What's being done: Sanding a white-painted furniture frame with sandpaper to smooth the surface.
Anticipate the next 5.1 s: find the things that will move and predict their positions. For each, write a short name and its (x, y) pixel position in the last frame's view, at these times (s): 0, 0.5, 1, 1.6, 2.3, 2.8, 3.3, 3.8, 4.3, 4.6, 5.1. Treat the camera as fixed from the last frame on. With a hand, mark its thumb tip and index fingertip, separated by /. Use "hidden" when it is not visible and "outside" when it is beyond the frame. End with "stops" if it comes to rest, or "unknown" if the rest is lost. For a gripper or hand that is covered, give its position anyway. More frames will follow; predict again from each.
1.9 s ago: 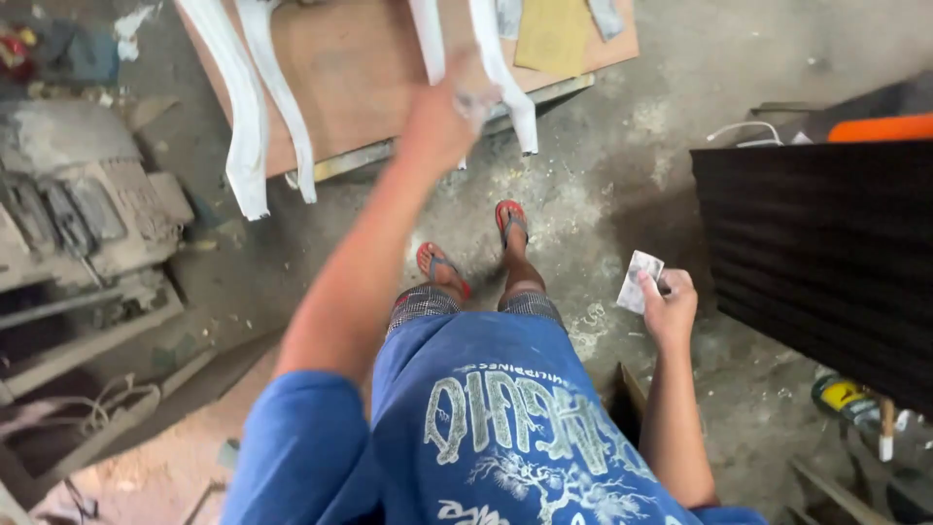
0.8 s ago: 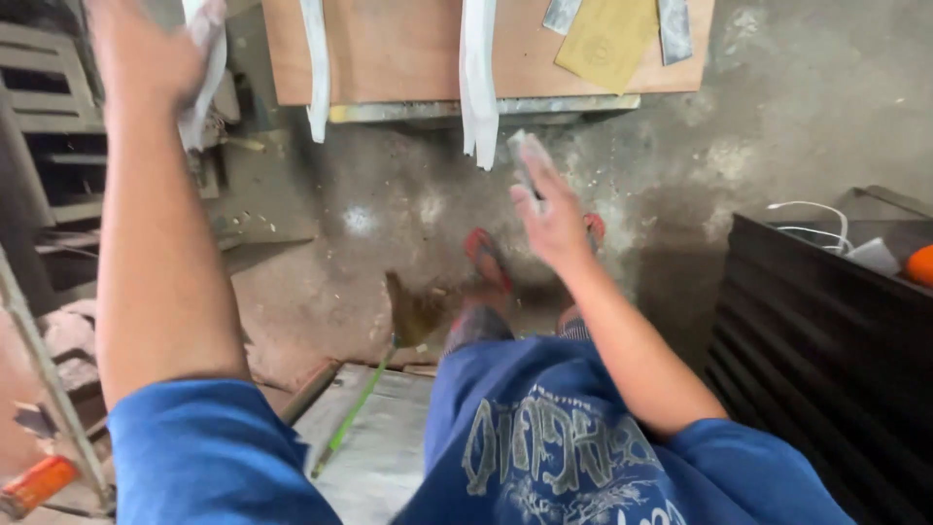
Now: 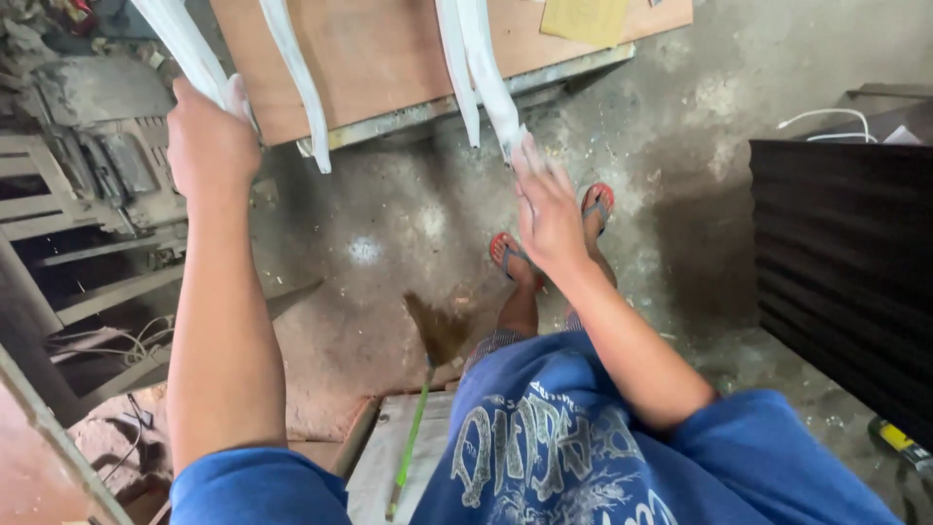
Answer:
white wooden chair frame: (469, 36) (473, 40) (480, 44) (485, 68) (487, 72) (466, 93) (465, 95) (463, 87) (461, 76) (461, 80) (466, 74)
folded gray sandpaper piece: (519, 150) (514, 147) (509, 122) (585, 121) (522, 130) (515, 134) (513, 126) (504, 119) (514, 138) (523, 129) (522, 126)
left hand: (232, 77)/(206, 100) (237, 78)/(205, 96) (236, 77)/(204, 98) (227, 78)/(200, 90) (211, 95)/(220, 145) (180, 128)/(173, 156) (197, 156)/(163, 154) (195, 162)/(156, 109) (185, 152)/(164, 100) (193, 179)/(167, 102) (196, 143)/(180, 137)
right hand: (521, 178)/(513, 137) (523, 172)/(511, 128) (518, 161)/(512, 117) (583, 132)/(591, 124) (490, 152)/(513, 38) (484, 140)/(533, 40) (503, 134)/(538, 37) (514, 117)/(538, 31) (519, 139)/(520, 47) (522, 148)/(532, 42) (527, 145)/(520, 56)

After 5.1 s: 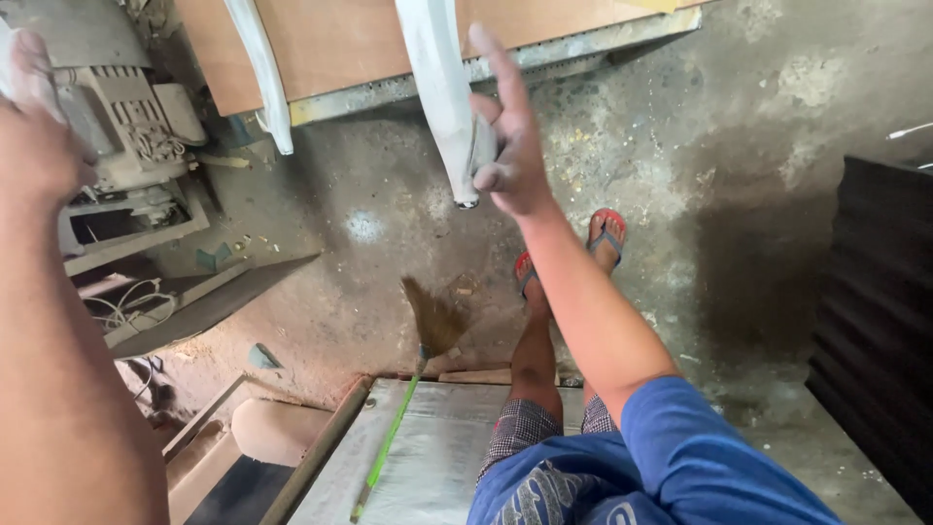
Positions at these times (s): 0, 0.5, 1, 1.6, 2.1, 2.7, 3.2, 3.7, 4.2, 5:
white wooden chair frame: (433, 51) (445, 38) (440, 19) outside outside outside outside outside outside outside
folded gray sandpaper piece: (483, 149) (463, 91) (506, 166) (467, 150) (452, 116) outside outside outside outside outside
left hand: (67, 132)/(47, 122) (42, 38)/(25, 97) (30, 37)/outside (48, 48)/(17, 71) (47, 44)/(3, 83) (81, 124)/(79, 114) (27, 31)/(21, 85) outside/(20, 89) (59, 81)/(33, 95) (73, 84)/(26, 111)
right hand: (485, 182)/(489, 38) (453, 131)/outside (503, 179)/(503, 63) (432, 155)/(485, 1) (412, 123)/outside outside outside outside outside outside

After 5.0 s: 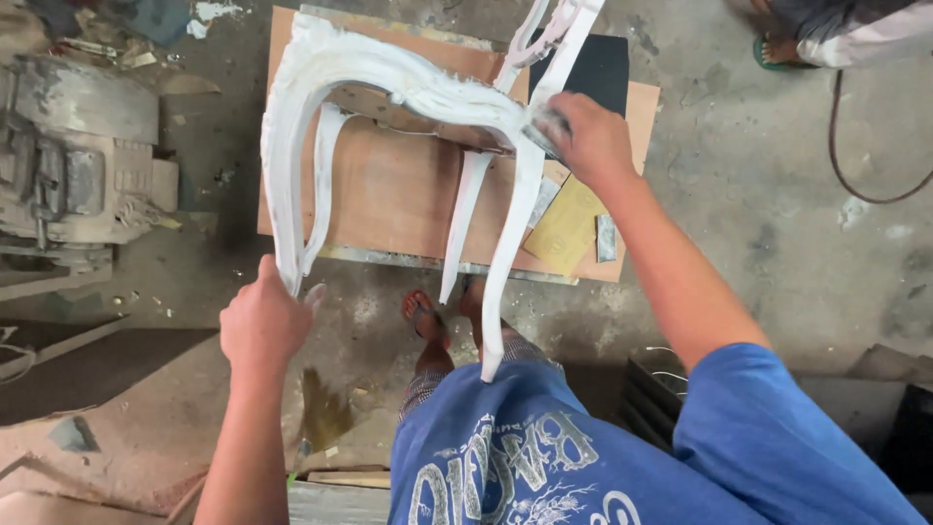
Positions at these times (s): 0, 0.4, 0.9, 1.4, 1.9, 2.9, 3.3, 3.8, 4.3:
white wooden chair frame: (437, 99) (445, 103) (434, 112) (442, 119) (438, 122) (447, 124) (449, 119) stops
folded gray sandpaper piece: (545, 128) (564, 123) (569, 117) (565, 122) (557, 114) (540, 142) (546, 111) (561, 121) (561, 114)
right hand: (540, 129)/(557, 111) (577, 147)/(552, 105) (580, 141)/(549, 99) (589, 143)/(554, 106) (579, 137)/(554, 113) (559, 141)/(538, 121) (564, 124)/(540, 101) (579, 142)/(551, 111) (578, 140)/(548, 108)

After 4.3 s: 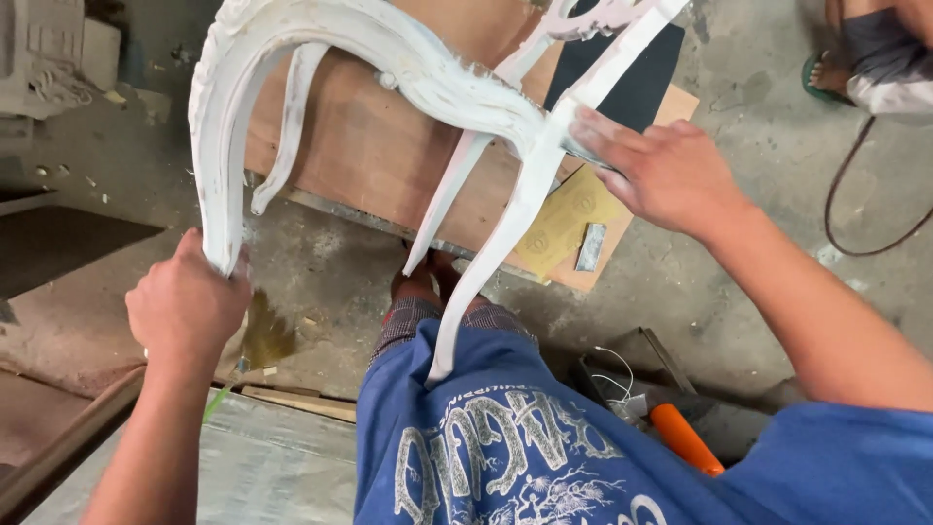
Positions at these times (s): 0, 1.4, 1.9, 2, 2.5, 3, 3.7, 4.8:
white wooden chair frame: (449, 90) (444, 94) (430, 88) (427, 90) (445, 113) (456, 61) (440, 132) (437, 139)
folded gray sandpaper piece: (580, 140) (566, 133) (495, 248) (505, 237) (457, 294) (519, 209) (494, 228) (448, 301)
left hand: (242, 256)/(205, 275) (237, 254)/(205, 268) (235, 254)/(203, 258) (236, 259)/(201, 262) (245, 252)/(204, 254) stops
right hand: (591, 175)/(568, 128) (574, 184)/(556, 156) (502, 261)/(485, 240) (507, 253)/(488, 246) (483, 305)/(446, 284) (533, 240)/(524, 194) (509, 279)/(496, 249) (480, 319)/(446, 296)

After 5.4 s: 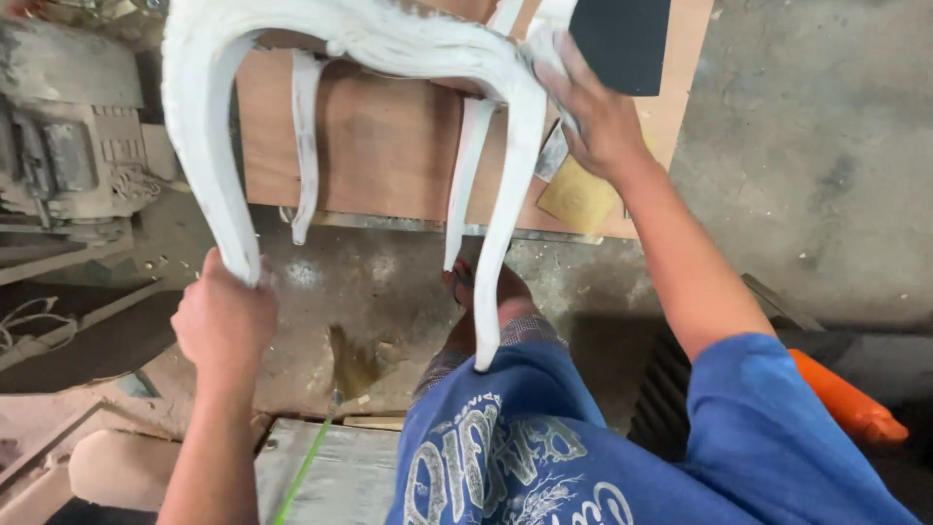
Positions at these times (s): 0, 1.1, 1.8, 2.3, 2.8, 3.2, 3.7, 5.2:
white wooden chair frame: (423, 51) (434, 80) (434, 80) (443, 27) (437, 36) (451, 41) (438, 29) (406, 115)
folded gray sandpaper piece: (548, 61) (610, 339) (656, 326) (682, 319) (714, 199) (717, 238) (693, 71) (554, 251)
left hand: (263, 270)/(237, 283) (348, 259)/(263, 198) (502, 317)/(493, 289) (517, 351)/(505, 311) (480, 320)/(457, 307) (483, 326)/(458, 293) (487, 301)/(456, 281) (267, 292)/(273, 262)
right hand: (572, 136)/(536, 88) (609, 343)/(626, 343) (562, 454)/(568, 455) (685, 303)/(699, 301) (697, 178)/(713, 175) (692, 203)/(704, 201) (678, 6)/(675, 16) (550, 165)/(570, 175)

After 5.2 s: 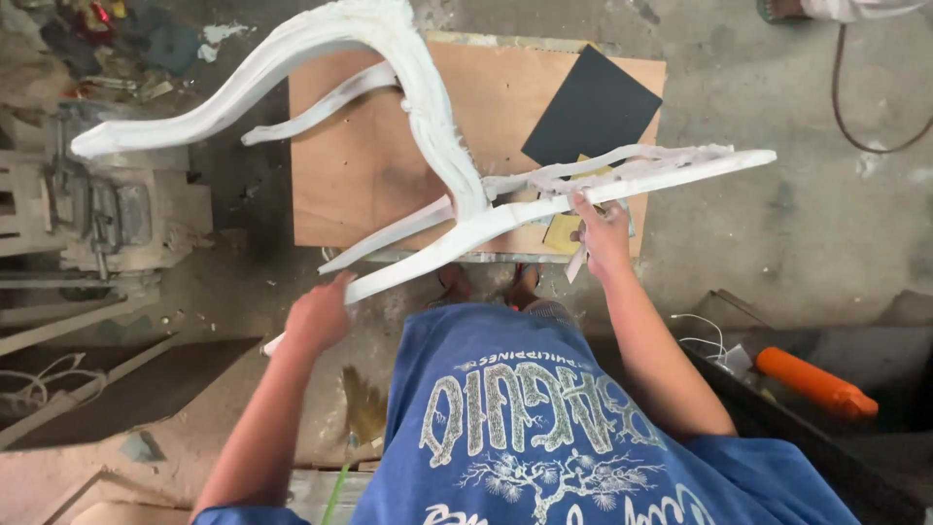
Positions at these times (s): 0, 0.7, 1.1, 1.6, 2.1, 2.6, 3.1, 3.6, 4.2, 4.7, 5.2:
white wooden chair frame: (452, 160) (452, 165) (469, 172) stops
folded gray sandpaper piece: (580, 255) (619, 359) (610, 364) (556, 400) (439, 419) (291, 448) (272, 457) (260, 458) (283, 434) (370, 402) (544, 321)
left hand: (352, 303)/(351, 281) (398, 330)/(378, 276) (393, 338)/(356, 290) (557, 432)/(549, 373) (446, 448)/(440, 401) (290, 479)/(283, 439) (242, 466)/(235, 437) (250, 478)/(251, 442) (271, 427)/(269, 416) (332, 411)/(332, 374) (491, 278)/(506, 237)
right hand: (575, 189)/(586, 197) (587, 318)/(598, 312) (581, 328)/(597, 321) (579, 368)/(570, 347) (437, 433)/(449, 380) (296, 454)/(315, 434) (298, 447)/(309, 432) (270, 465)/(290, 417) (291, 445)/(315, 437) (359, 421)/(386, 403) (527, 321)/(549, 332)

